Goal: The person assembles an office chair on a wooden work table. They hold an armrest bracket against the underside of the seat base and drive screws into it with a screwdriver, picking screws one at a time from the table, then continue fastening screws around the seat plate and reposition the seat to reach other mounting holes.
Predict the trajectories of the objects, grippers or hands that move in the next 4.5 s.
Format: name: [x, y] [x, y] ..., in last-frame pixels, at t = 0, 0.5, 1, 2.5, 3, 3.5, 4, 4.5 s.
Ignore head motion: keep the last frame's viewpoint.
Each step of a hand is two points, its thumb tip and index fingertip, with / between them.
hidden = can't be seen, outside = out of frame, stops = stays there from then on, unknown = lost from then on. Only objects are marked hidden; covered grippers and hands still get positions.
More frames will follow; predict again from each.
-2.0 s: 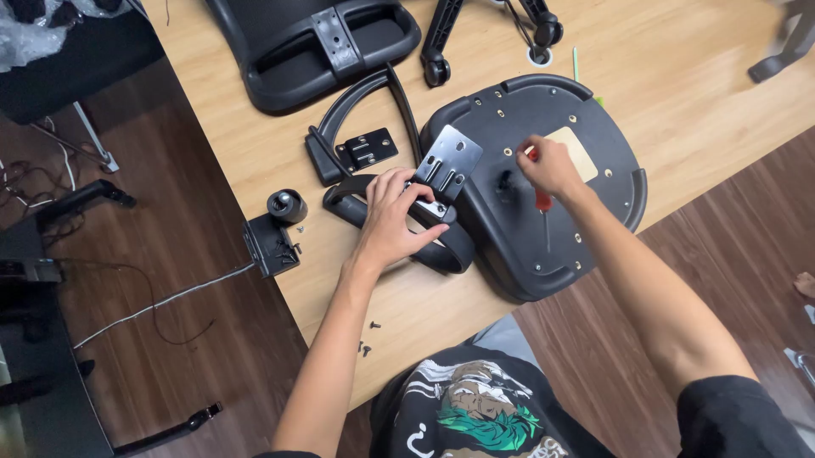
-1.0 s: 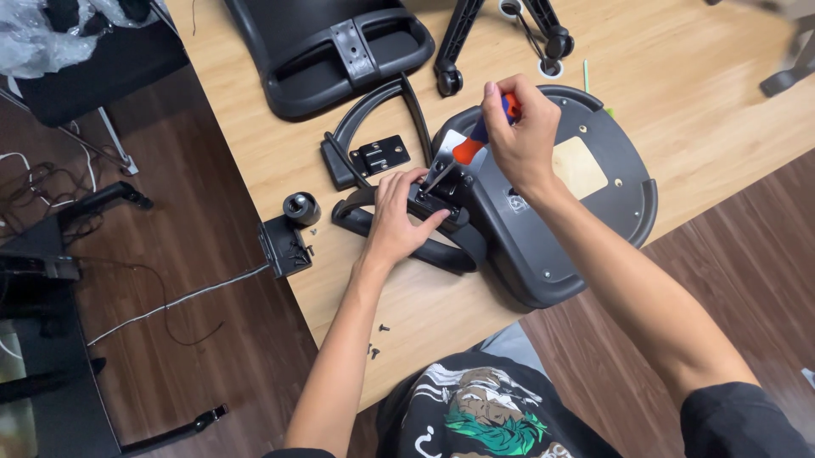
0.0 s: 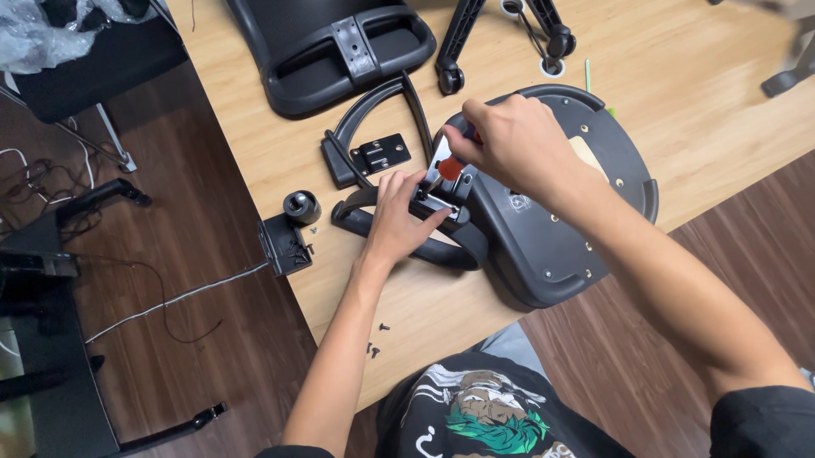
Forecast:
right hand: [446, 132]/[479, 130] [479, 174]/[451, 165] [459, 156]/[467, 128] [459, 146]/[470, 106] [474, 171]/[458, 132] [488, 170]/[464, 138] [476, 155]/[474, 128] [473, 150]/[483, 122]

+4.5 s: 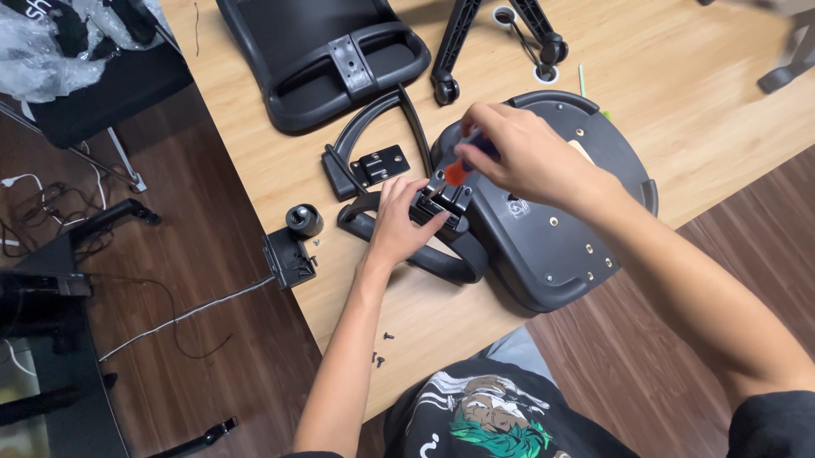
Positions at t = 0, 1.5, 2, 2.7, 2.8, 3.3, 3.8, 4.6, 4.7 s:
orange and blue screwdriver: [456, 172] [454, 171] [450, 169] [476, 159] [467, 176] [448, 166] stops
right hand: [461, 155]/[470, 128] [457, 142]/[474, 130] [441, 147]/[457, 108] [469, 153]/[462, 114] [466, 159]/[458, 127] [456, 149]/[456, 126] [455, 140]/[470, 120] [475, 173]/[445, 149] [460, 161]/[449, 129]

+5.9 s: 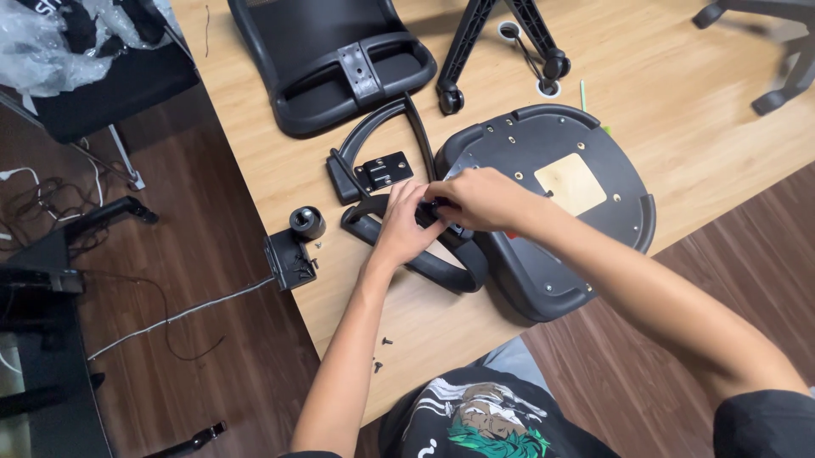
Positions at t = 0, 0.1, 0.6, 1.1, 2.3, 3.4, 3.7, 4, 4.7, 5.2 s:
orange and blue screwdriver: [512, 234] [514, 229] [525, 205] [552, 234] [539, 212] [527, 217] [509, 220] [488, 220] [432, 222] hidden
black loop armrest: [418, 248] [417, 247] [415, 251] [418, 248] [423, 244] [376, 178] [377, 182] [378, 183] [381, 186] [371, 175]
black metal armrest bracket: [461, 173] [462, 171] [458, 191] [464, 191] [478, 174] [469, 171] [455, 178] [436, 173] [388, 182] [369, 191]
left hand: [446, 221]/[436, 193] [448, 222]/[434, 196] [450, 218]/[436, 185] [453, 218]/[439, 186] [440, 247]/[432, 204] [319, 200]/[332, 202] [323, 198]/[335, 203] [327, 204]/[328, 209] [356, 228]/[354, 230] [367, 237]/[373, 241]
right hand: [442, 216]/[431, 198] [449, 213]/[429, 196] [462, 173]/[465, 156] [514, 202]/[514, 193] [501, 149]/[501, 161] [497, 152]/[492, 161] [478, 159]/[477, 167] [457, 163]/[457, 167] [402, 171]/[404, 172] [378, 195]/[376, 194]

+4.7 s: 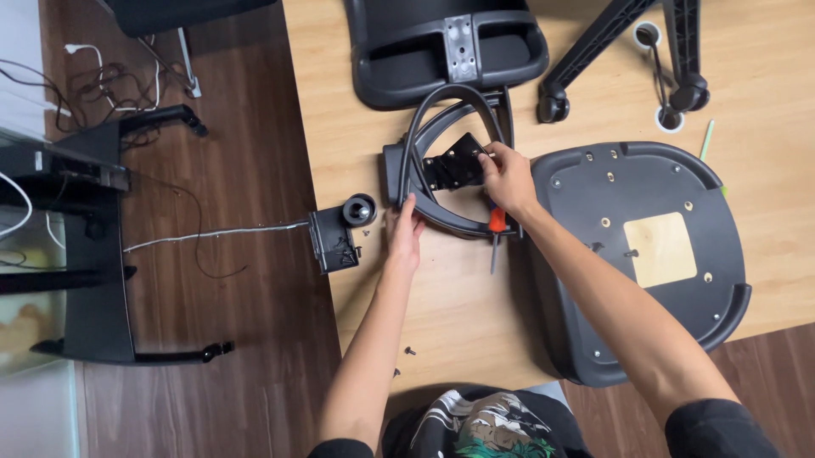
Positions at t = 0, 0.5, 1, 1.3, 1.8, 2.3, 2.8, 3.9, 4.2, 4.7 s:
orange and blue screwdriver: [497, 219] hidden hidden hidden [498, 207] [491, 252] [444, 272] [638, 224] [617, 208] [609, 197]
black metal armrest bracket: [463, 162] [441, 167] [446, 167] [449, 161] [457, 158] stops
bunch of black screws: [596, 247] [596, 247] [596, 247] [596, 247] [596, 247] [596, 247] [596, 247] hidden hidden [593, 220]
left hand: [412, 197]/[407, 197] [420, 211]/[424, 215] [437, 197]/[439, 199] [434, 204]/[437, 203] [456, 210]/[454, 209] [488, 257]/[491, 263] [449, 280]/[438, 280] [586, 233]/[600, 212] [571, 235]/[583, 221] [575, 212]/[576, 214]
right hand: [482, 155]/[484, 156] [449, 174]/[447, 171] [462, 191]/[450, 176] [462, 185]/[453, 177] [456, 164]/[459, 156] [476, 195]/[477, 197] [484, 295]/[481, 264] [625, 226]/[627, 217] [606, 219]/[609, 211] [588, 205]/[584, 204]

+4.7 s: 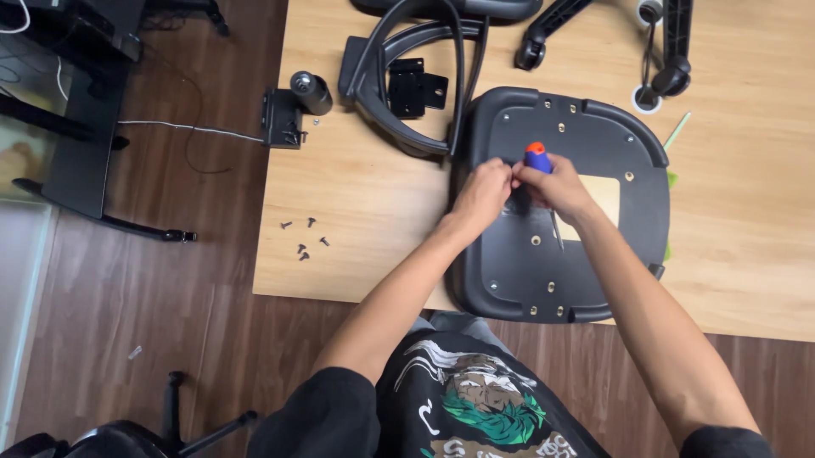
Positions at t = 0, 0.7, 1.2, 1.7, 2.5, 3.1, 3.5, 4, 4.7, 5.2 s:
orange and blue screwdriver: [541, 170] [356, 183] [356, 186] [373, 163] [554, 95] [541, 102] [524, 100] [504, 98] [515, 93] [521, 94]
bunch of black screws: [512, 182] [399, 186] [329, 188] [335, 185] [330, 192] stops
left hand: [509, 180]/[511, 182] [339, 189]/[341, 172] [337, 200]/[339, 172] [342, 199]/[346, 173] [508, 154]/[494, 113] [502, 151]/[494, 122] stops
right hand: [518, 172]/[517, 172] [350, 197]/[359, 187] [349, 200]/[356, 187] [351, 157]/[361, 162] [566, 89]/[575, 85] [547, 91]/[561, 88] [517, 70]/[545, 77] [490, 75]/[509, 70] [517, 91]/[511, 73] [516, 65]/[532, 61]

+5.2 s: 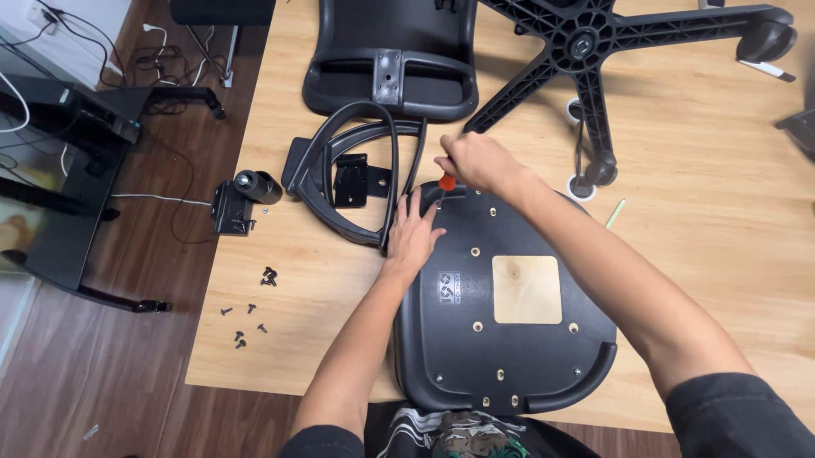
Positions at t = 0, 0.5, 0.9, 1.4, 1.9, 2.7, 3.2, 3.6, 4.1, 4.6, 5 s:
right hand: [438, 158]/[456, 154] [465, 178]/[454, 166] [438, 153]/[460, 146] [458, 167]/[464, 152] [457, 175]/[460, 156] [447, 159]/[459, 147] [433, 168]/[451, 151] [434, 154]/[455, 161] [450, 176]/[445, 163] [428, 154]/[456, 138] [435, 162]/[451, 149]

